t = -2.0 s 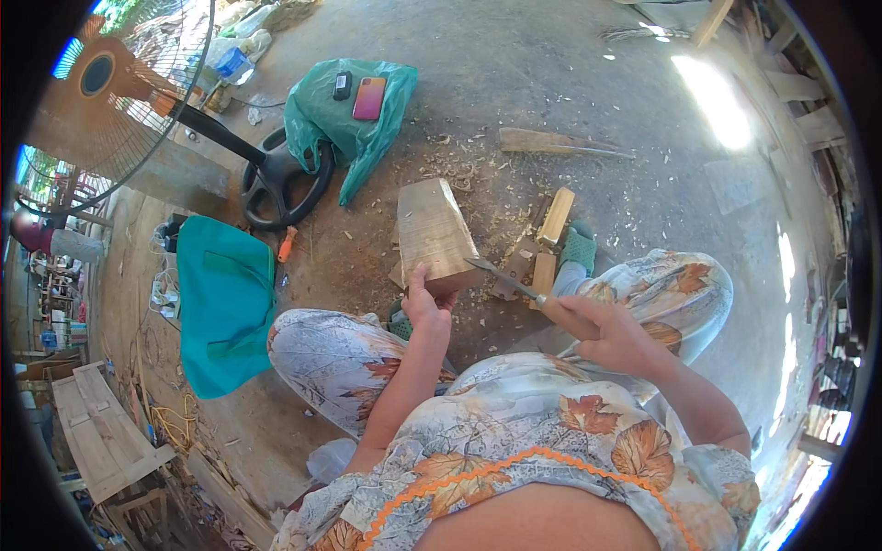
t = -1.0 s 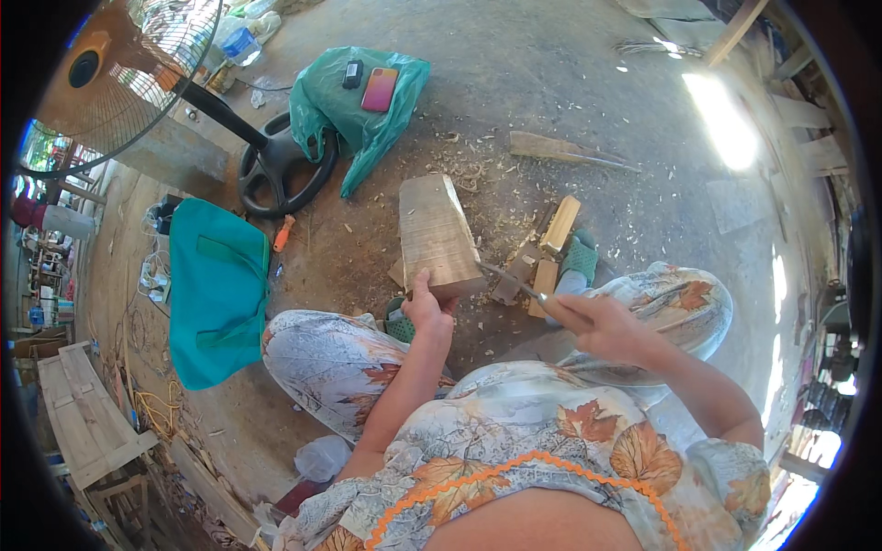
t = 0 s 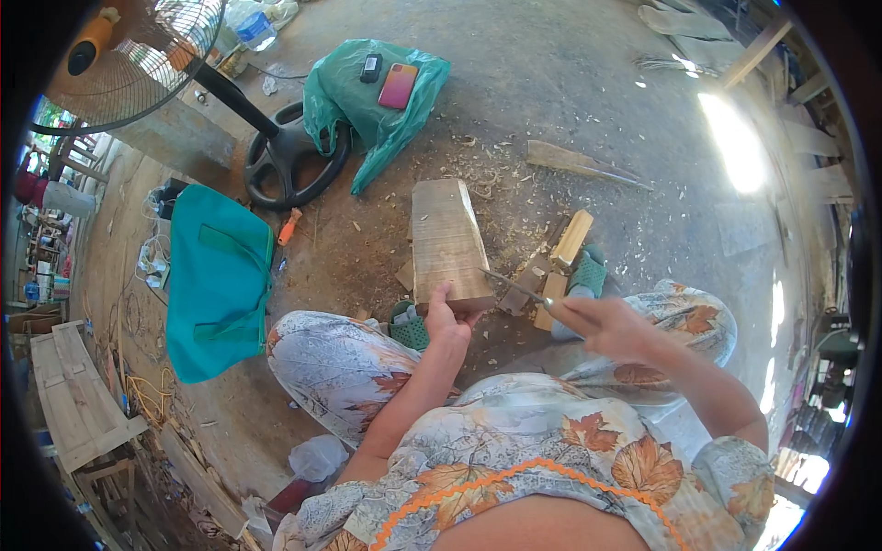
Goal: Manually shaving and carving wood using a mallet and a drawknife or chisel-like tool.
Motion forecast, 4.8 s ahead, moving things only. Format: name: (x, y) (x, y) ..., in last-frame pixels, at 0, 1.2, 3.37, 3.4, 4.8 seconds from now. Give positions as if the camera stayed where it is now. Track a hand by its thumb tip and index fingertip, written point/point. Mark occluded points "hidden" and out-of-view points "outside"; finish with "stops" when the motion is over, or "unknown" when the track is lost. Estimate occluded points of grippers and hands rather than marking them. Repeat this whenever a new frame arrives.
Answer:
wooden-handled carving chisel: (546, 302) (547, 330) (526, 282) (527, 286) (519, 277)
right hand: (580, 330)/(561, 301) (573, 348)/(562, 333) (550, 304)/(546, 302) (553, 309)/(549, 307) (549, 302)/(549, 292)

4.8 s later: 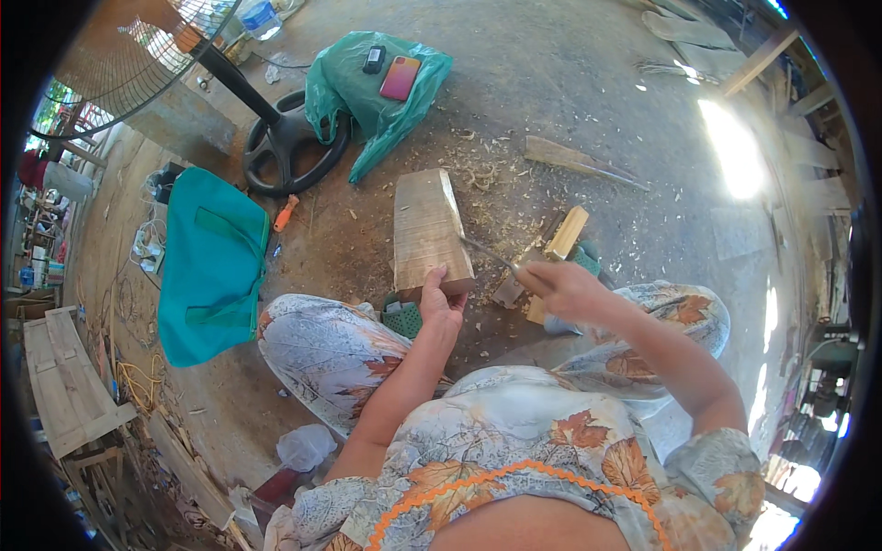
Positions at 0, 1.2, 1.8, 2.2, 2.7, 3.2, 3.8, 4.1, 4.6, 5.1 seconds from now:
flat wooden block: (430, 231) (426, 234) (425, 237) (409, 259) (412, 225) stops
wooden-handled carving chisel: (514, 267) (517, 288) (515, 234) (521, 169) (513, 119) (533, 144) (543, 162) (549, 175) (548, 162) (548, 154)
left hand: (441, 264)/(440, 269) (440, 270)/(437, 278) (464, 261)/(463, 269) (455, 262)/(451, 272) (614, 215)/(602, 181) (693, 243)/(687, 226) (731, 316)/(729, 305) (728, 296)/(722, 293) (728, 293)/(724, 290) (738, 312)/(731, 305)
right hand: (543, 293)/(543, 283) (547, 306)/(543, 301) (546, 252)/(525, 227) (558, 169)/(529, 138) (528, 124)/(529, 108) (538, 144)/(537, 124) (581, 175)/(578, 157) (542, 178)/(541, 156) (559, 157)/(566, 145) (560, 157)/(561, 146)

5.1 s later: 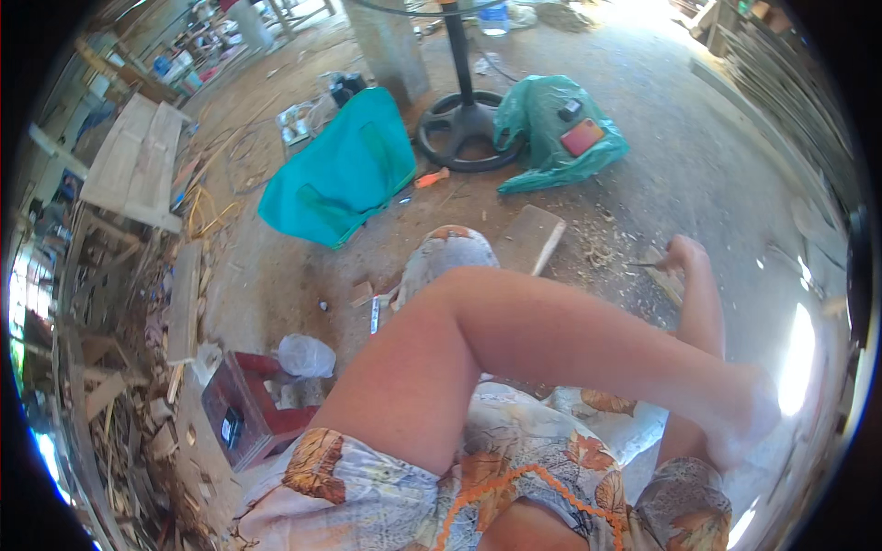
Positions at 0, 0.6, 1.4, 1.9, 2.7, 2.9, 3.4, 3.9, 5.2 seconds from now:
flat wooden block: (529, 245) (529, 245) (529, 245) (529, 245) (529, 245) (529, 245) (529, 245) (517, 260) (520, 252)
wooden-handled carving chisel: (659, 264) (656, 270) (650, 270) (658, 265) (656, 263) (656, 264) (653, 268) (683, 250) (685, 225)
left hand: (729, 460)/(727, 452) (729, 378)/(726, 364) (731, 332)/(730, 326) (715, 480)/(714, 481) (701, 509)/(700, 497) (664, 514)/(713, 492) (687, 440)/(729, 380) (516, 288)/(512, 294) (512, 277)/(510, 290)
right hand: (666, 272)/(672, 265) (668, 278)/(674, 273) (668, 277)/(671, 270) (672, 280)/(672, 272) (672, 278)/(672, 269) (673, 280)/(673, 269) (666, 274)/(667, 268) (688, 260)/(690, 256) (691, 256)/(699, 241)

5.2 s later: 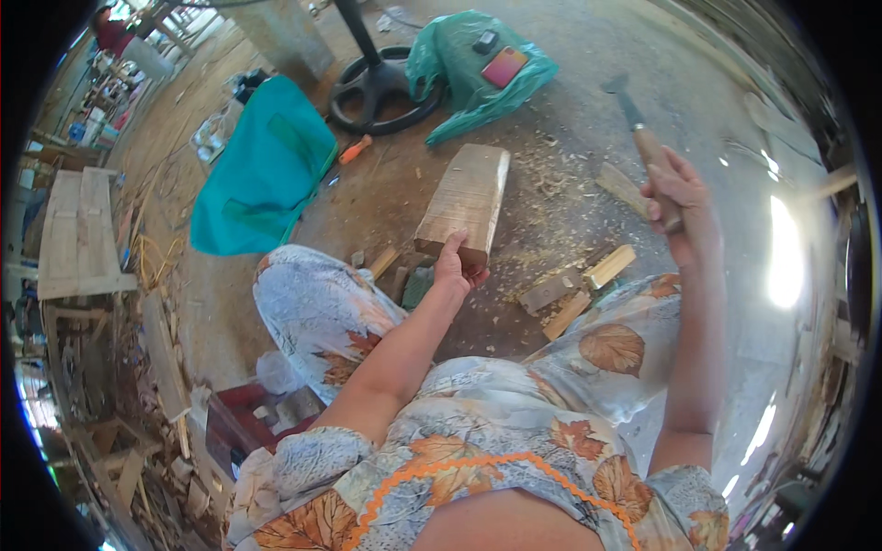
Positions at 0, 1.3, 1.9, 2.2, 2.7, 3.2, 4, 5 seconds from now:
flat wooden block: (464, 202) (494, 206) (475, 211) (469, 206) (467, 201) stops
wooden-handled carving chisel: (642, 135) (561, 288) (548, 285) (539, 274) (527, 303) (528, 283) (524, 272) (524, 286)
left hand: (462, 231)/(465, 244) (495, 241)/(505, 259) (477, 245)/(472, 267) (469, 243)/(466, 265) (464, 235)/(464, 260) stops
right hand: (658, 170)/(662, 150) (581, 344)/(584, 302) (571, 324)/(564, 296) (563, 316)/(552, 284) (548, 348)/(543, 319) (547, 328)/(544, 296) (545, 311)/(540, 278) (541, 317)/(536, 294)

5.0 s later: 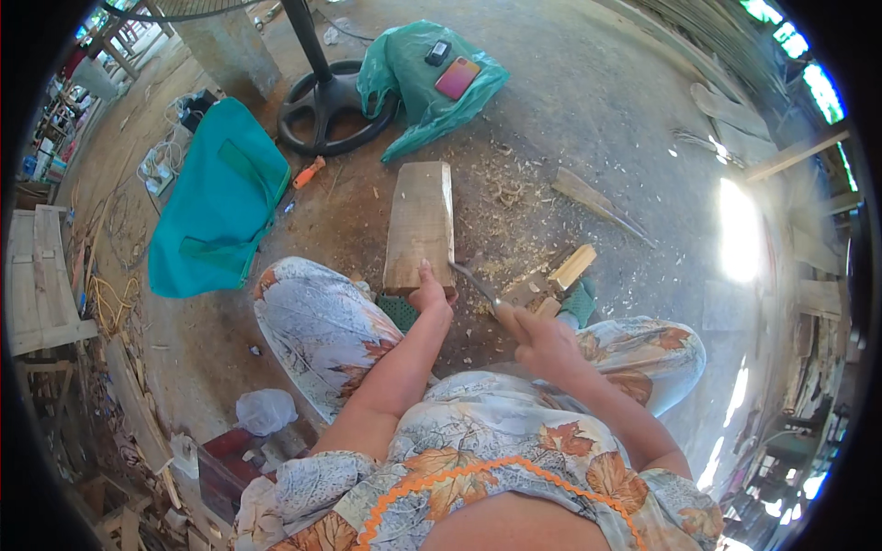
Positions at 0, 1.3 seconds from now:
wooden-handled carving chisel: (498, 304) (479, 257)
right hand: (518, 332)/(509, 310) (499, 286)/(491, 272)

